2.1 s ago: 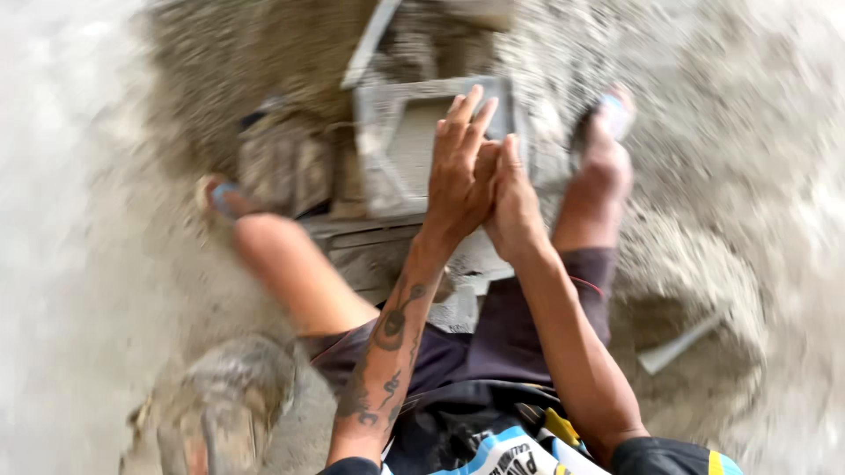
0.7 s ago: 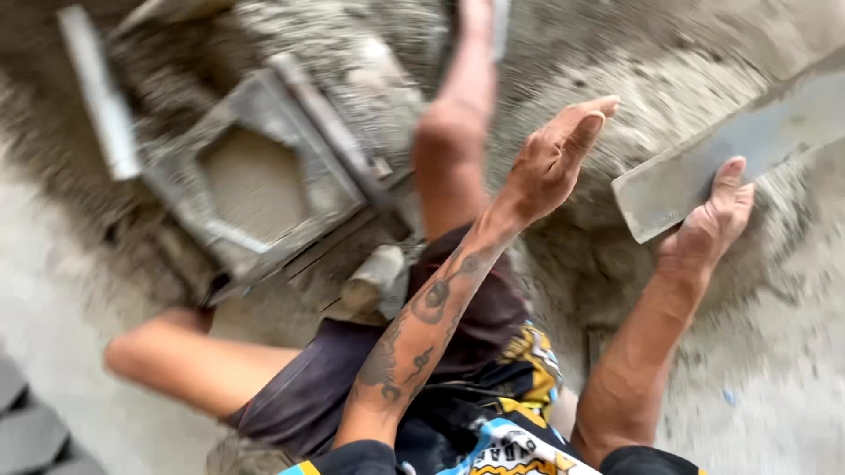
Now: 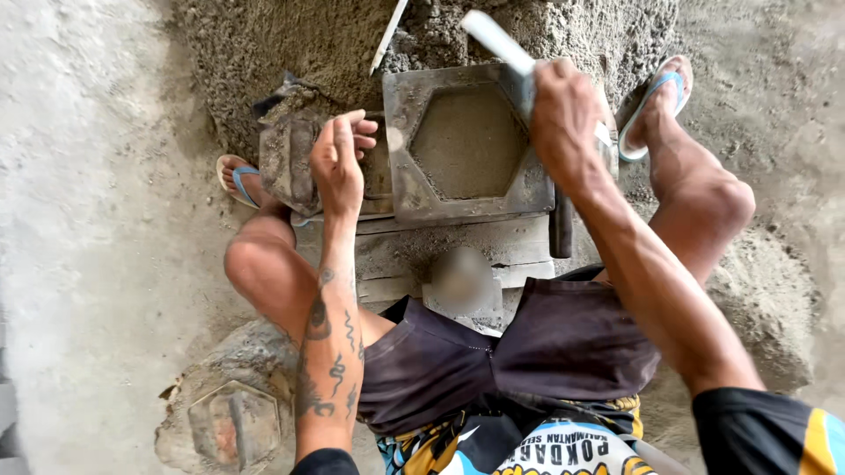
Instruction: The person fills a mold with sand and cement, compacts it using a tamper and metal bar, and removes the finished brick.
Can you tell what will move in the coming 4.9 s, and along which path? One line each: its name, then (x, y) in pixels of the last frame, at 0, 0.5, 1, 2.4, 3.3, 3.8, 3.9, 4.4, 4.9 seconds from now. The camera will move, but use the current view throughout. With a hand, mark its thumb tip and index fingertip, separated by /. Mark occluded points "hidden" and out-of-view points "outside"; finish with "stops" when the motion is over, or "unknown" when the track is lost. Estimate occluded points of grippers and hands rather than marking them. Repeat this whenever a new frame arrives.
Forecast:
flat rectangular metal trowel: (515, 59) (410, 172) (450, 178) (811, 291) (573, 342) (615, 348) (644, 349) outside (568, 126)
left hand: (342, 125)/(364, 117) (320, 121)/(348, 114) (354, 119)/(382, 116) (841, 215)/(829, 212) (691, 311)/(657, 310) (723, 305)/(691, 305) (754, 300)/(722, 299) (780, 116)/(753, 95) (438, 122)/(423, 86)
right hand: (548, 89)/(540, 94) (431, 177)/(431, 180) (481, 170)/(480, 174) (810, 296)/(809, 290) (577, 342)/(569, 341) (605, 356)/(602, 354) (635, 357)/(634, 354) (809, 259)/(823, 253) (560, 156)/(566, 139)

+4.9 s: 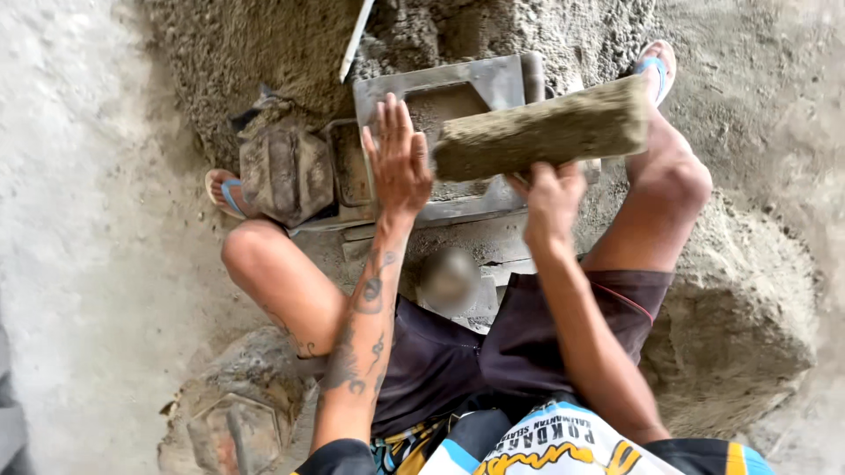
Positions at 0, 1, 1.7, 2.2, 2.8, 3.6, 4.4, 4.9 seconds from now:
flat rectangular metal trowel: (541, 132) (443, 139) (555, 160) (462, 110) (488, 122) (397, 137) (709, 337) (671, 330)
left hand: (419, 133)/(402, 97) (346, 142)/(347, 96) (355, 141)/(361, 98) (303, 149)/(328, 99) (378, 137)/(373, 86) (400, 122)/(383, 86) outside/(808, 273) (758, 264)/(703, 264)
right hand: (540, 159)/(546, 141) (439, 151)/(483, 166) (553, 163)/(573, 195) (497, 119)/(500, 111) (504, 133)/(518, 155) (427, 160)/(426, 188) (740, 338)/(719, 343) (684, 334)/(675, 332)

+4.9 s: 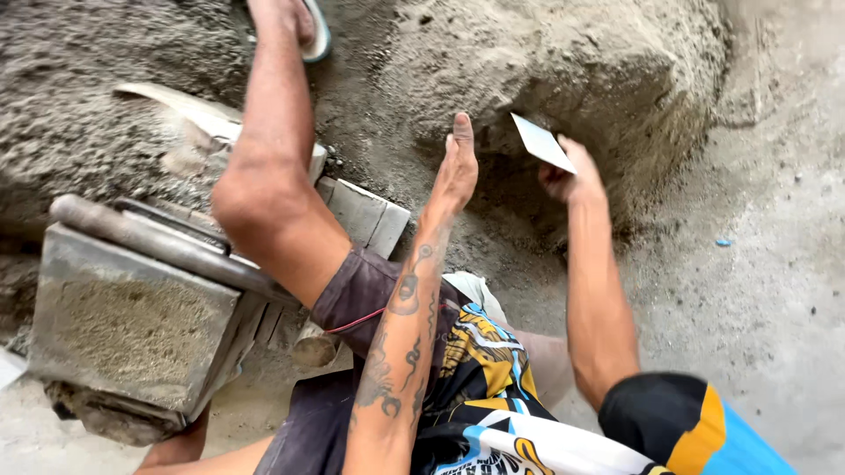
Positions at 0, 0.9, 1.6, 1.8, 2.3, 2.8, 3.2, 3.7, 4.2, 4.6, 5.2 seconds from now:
flat rectangular metal trowel: (543, 142) (504, 193) stops
hexagonal tamper plate with handle: (112, 413) (112, 413) (112, 413) (112, 413) (110, 422) (86, 451) (81, 415) (125, 328) (120, 325) (108, 338) (119, 342)
round metal bar: (172, 249) (172, 249) (172, 249) (172, 249) (172, 249) (172, 249) (172, 249) (172, 249) (172, 249) (172, 249) (137, 309)
left hand: (458, 114)/(458, 117) (99, 417)/(66, 400) (93, 401)/(52, 414) (49, 445)/outside (123, 411)/(110, 443) (97, 434)/(59, 472) (85, 437)/(49, 422) (160, 322)/(88, 332) (160, 325)/(88, 328) (109, 368)/(65, 349) (103, 370)/(88, 402)
right hand: (552, 140)/(545, 144) outside/(10, 455) (92, 349)/(69, 276) (46, 403)/(9, 347) (75, 423)/(66, 437) (85, 446)/(44, 468) (104, 415)/(41, 417) (155, 334)/(92, 325) (158, 318)/(100, 310) (150, 313)/(109, 293) (141, 360)/(197, 365)

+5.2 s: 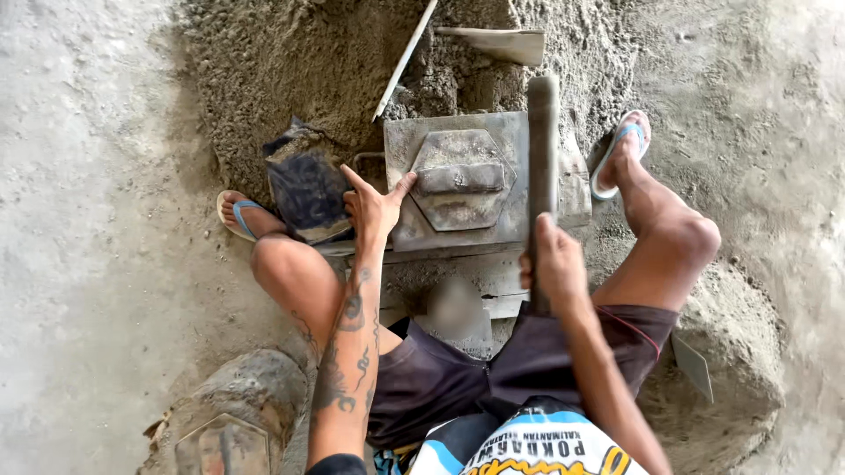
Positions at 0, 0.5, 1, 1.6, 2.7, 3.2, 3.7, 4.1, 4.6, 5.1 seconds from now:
hexagonal tamper plate with handle: (461, 178) (461, 178) (461, 178) (461, 178) (461, 178) (461, 178) (461, 178) (461, 178) (471, 291) (468, 321)
round metal bar: (543, 191) (495, 180) (475, 198) (503, 213) (479, 215) (565, 226) (571, 173) (574, 132) (586, 192) (586, 192)
square metal mold with hexagonal cavity: (459, 181) (459, 181) (459, 181) (459, 181) (459, 181) (459, 181) (459, 181) (459, 181) (468, 287) (468, 318)
left hand: (414, 176)/(341, 170) (414, 175)/(343, 166) (408, 180)/(335, 161) (406, 183)/(335, 164) (406, 185)/(340, 166) (403, 183)/(345, 169) (403, 179)/(346, 159) (356, 161)/(371, 190) (362, 269)/(377, 304) (366, 295)/(375, 318)
right hand: (538, 212)/(528, 246) (499, 166)/(486, 207) (483, 203)/(480, 243) (512, 222)/(505, 268) (489, 220)/(486, 263) (581, 222)/(554, 263) (574, 205)/(576, 230) (557, 151)/(559, 152) (547, 238)/(539, 243) (547, 265)/(546, 278)

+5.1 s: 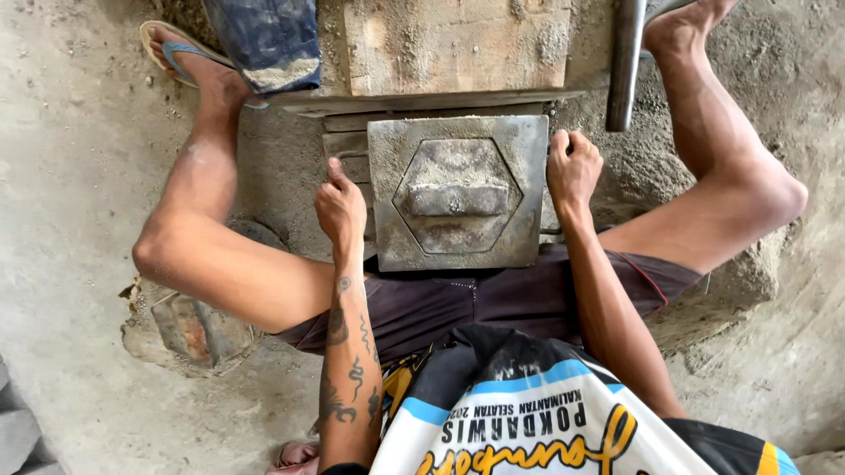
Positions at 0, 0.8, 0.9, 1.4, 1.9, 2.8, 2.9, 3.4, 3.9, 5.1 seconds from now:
hexagonal tamper plate with handle: (457, 197) (462, 224) (462, 224) (455, 193) (457, 193) (268, 0) (281, 10) (281, 10) (281, 10) hidden
square metal mold with hexagonal cavity: (457, 193) (456, 158) (451, 156) (431, 149) (431, 149) (431, 149) (431, 149) (431, 149) (431, 149) hidden
hexagonal cement brick: hidden (449, 185) (449, 185) (449, 185) (449, 185) (449, 185) (449, 185) (449, 185) (457, 202) hidden
left hand: (335, 160)/(351, 189) (366, 142)/(371, 167) (372, 144)/(365, 159) (461, 225)/(453, 177) (460, 216)/(451, 173) (272, 12)/(241, 1) (285, 22)/(239, 11) (364, 147)/(386, 148) (403, 147)/(419, 146) unknown
right hand: (560, 134)/(556, 151) (519, 135)/(523, 144) (515, 136)/(524, 140) (470, 219)/(470, 178) (470, 217)/(468, 175) (310, 16)/outside (338, 21)/outside (554, 125)/(540, 126) (512, 162)/(519, 154) unknown

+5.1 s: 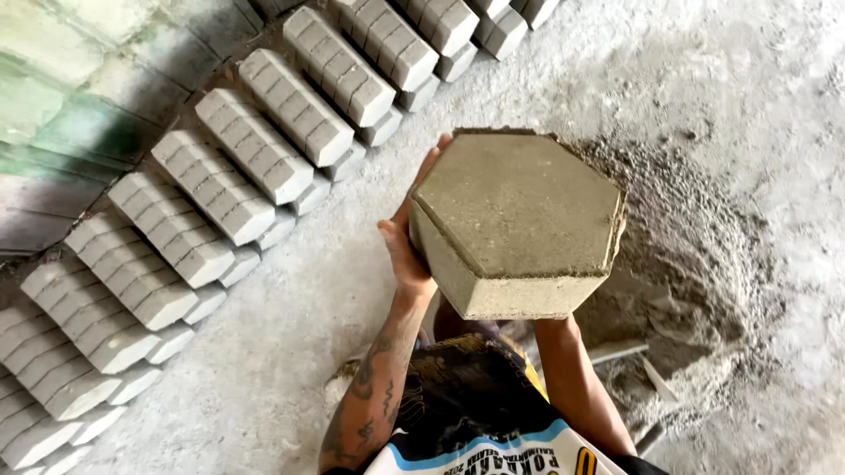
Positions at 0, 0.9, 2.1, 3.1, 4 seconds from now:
hexagonal cement brick: (518, 218) outside outside outside outside
left hand: (378, 231)/(440, 146) outside outside outside/(417, 11) outside/(421, 3)
right hand: (572, 246)/(523, 238) outside outside outside outside

